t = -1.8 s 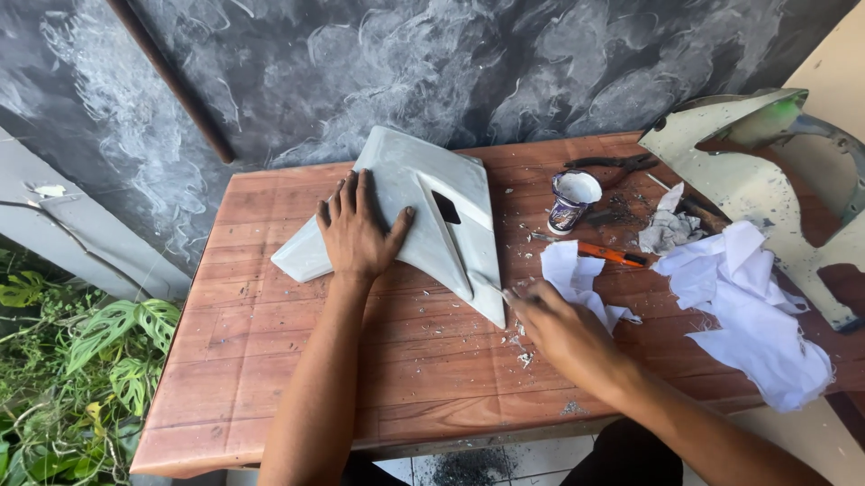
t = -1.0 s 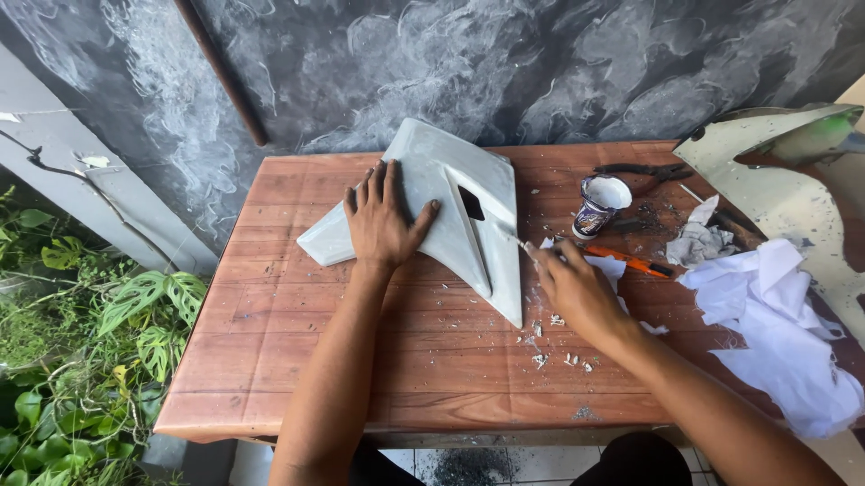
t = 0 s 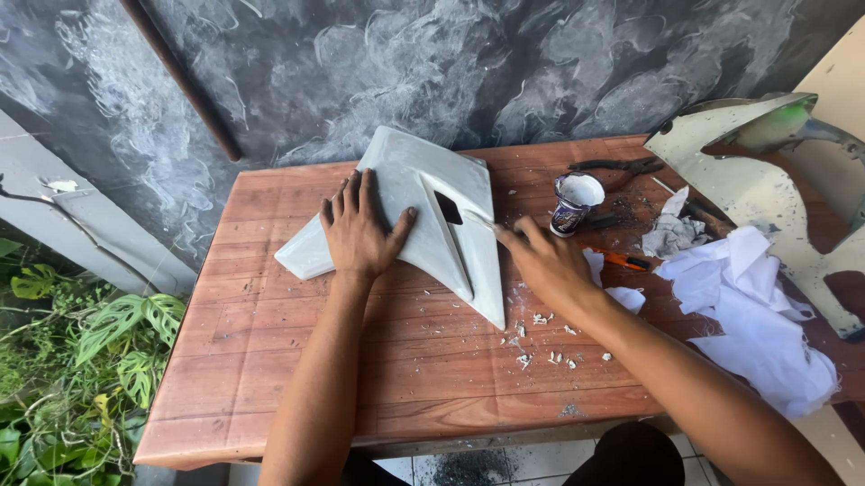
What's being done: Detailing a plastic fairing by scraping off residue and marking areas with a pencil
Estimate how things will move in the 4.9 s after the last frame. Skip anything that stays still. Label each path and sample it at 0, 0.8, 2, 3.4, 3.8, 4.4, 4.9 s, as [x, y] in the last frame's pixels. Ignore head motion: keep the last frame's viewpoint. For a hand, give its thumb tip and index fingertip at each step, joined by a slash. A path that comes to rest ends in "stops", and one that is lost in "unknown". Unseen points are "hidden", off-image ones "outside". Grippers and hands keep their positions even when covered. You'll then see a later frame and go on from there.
white toothbrush: [493, 227] [498, 220] [450, 191] [528, 229] [610, 190] [595, 182] [615, 164]
right hand: [515, 249]/[499, 232] [526, 236]/[516, 231] [474, 208]/[463, 200] [552, 246]/[542, 236] [624, 190]/[625, 191] [608, 181]/[604, 187] [651, 167]/[644, 148]

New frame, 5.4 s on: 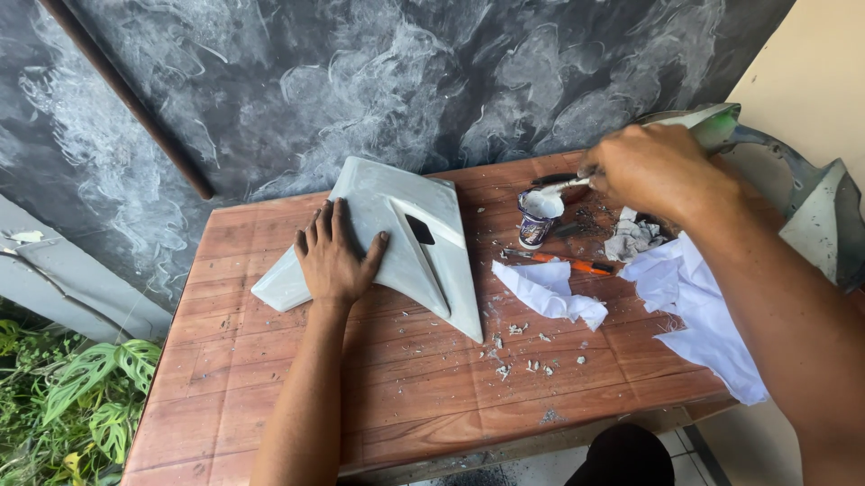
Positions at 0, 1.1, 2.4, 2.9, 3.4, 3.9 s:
white toothbrush: [570, 184] [459, 274] [447, 275] [434, 271] stops
right hand: [598, 186]/[594, 170] [475, 294]/[463, 280] [456, 296]/[455, 282] [443, 293]/[441, 282] [444, 296]/[442, 284] [445, 302]/[444, 288]

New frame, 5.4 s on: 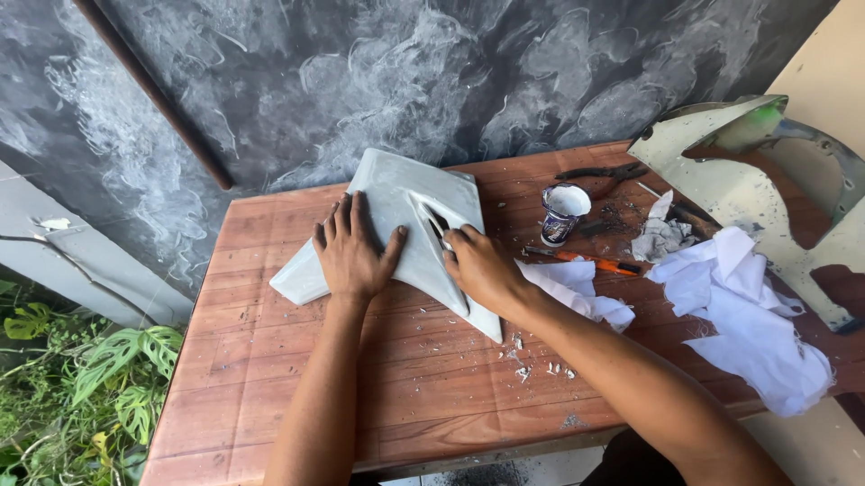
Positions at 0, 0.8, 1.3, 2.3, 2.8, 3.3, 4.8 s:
white toothbrush: [438, 231] [456, 253] [451, 230] [463, 219] [457, 218] [473, 225] [500, 245]
right hand: [448, 256]/[447, 241] [465, 285]/[464, 269] [466, 255]/[464, 241] [487, 232]/[471, 228] [485, 229]/[467, 223] [499, 236]/[479, 229] [526, 255]/[516, 254]

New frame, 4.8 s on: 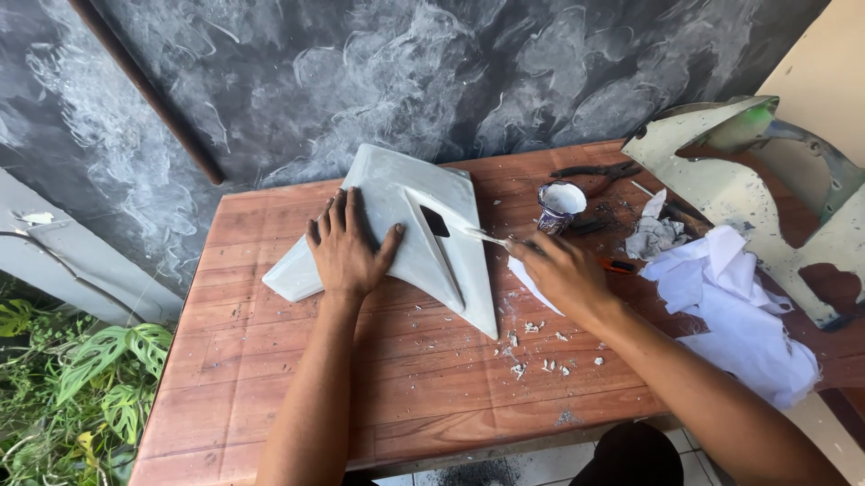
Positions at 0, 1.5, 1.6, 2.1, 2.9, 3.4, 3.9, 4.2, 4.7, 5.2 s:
white toothbrush: [496, 240] [506, 266] [494, 252] [491, 244] [482, 283] [466, 279] [457, 260] [436, 227] [433, 222] [425, 207]
right hand: [522, 251]/[512, 250] [529, 281]/[521, 273] [515, 267]/[507, 257] [511, 260]/[502, 248] [510, 306]/[496, 291] [476, 306]/[478, 301] [464, 280]/[464, 276] [442, 246]/[443, 244] [446, 250]/[444, 238] [442, 235]/[436, 218]

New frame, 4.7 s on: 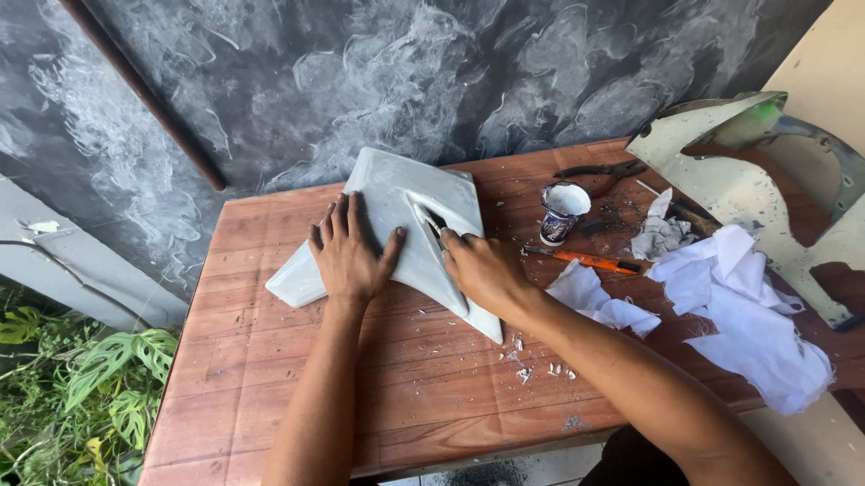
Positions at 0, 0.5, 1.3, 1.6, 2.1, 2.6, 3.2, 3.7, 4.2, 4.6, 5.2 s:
white toothbrush: [435, 227] [427, 212] [456, 248] [450, 248] [454, 271] [466, 292] [483, 295] [499, 301] [493, 284] [494, 275] [497, 256]
right hand: [448, 255]/[446, 243] [444, 240]/[438, 222] [467, 275]/[463, 264] [464, 276]/[457, 268] [468, 300]/[462, 287] [477, 333]/[477, 318] [511, 324]/[493, 303] [534, 309]/[532, 313] [526, 289]/[520, 292] [524, 283]/[513, 280] [521, 268]/[510, 258]

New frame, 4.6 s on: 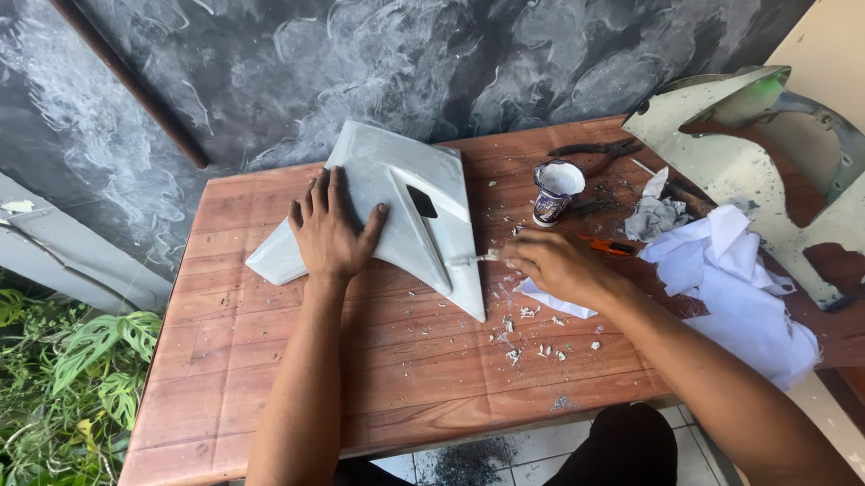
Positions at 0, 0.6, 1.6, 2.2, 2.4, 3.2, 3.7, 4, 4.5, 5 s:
white toothbrush: [485, 257] [488, 237] [495, 250] [489, 253] [487, 241] [490, 245] [498, 240] [491, 266] [496, 261] [497, 256]
left hand: [385, 208]/[336, 169] [384, 208]/[334, 169] [383, 207]/[334, 167] [383, 208]/[333, 168] [383, 207]/[334, 168] [385, 208]/[334, 168] [387, 210]/[338, 170] [379, 211]/[336, 177] [389, 200]/[331, 188] [375, 185]/[322, 182]
right hand: [515, 265]/[505, 262] [512, 250]/[502, 239] [521, 264]/[510, 253] [517, 269]/[502, 255] [514, 256]/[502, 242] [516, 259]/[507, 248] [523, 256]/[516, 241] [518, 272]/[503, 262] [519, 269]/[508, 255] [522, 267]/[513, 257]

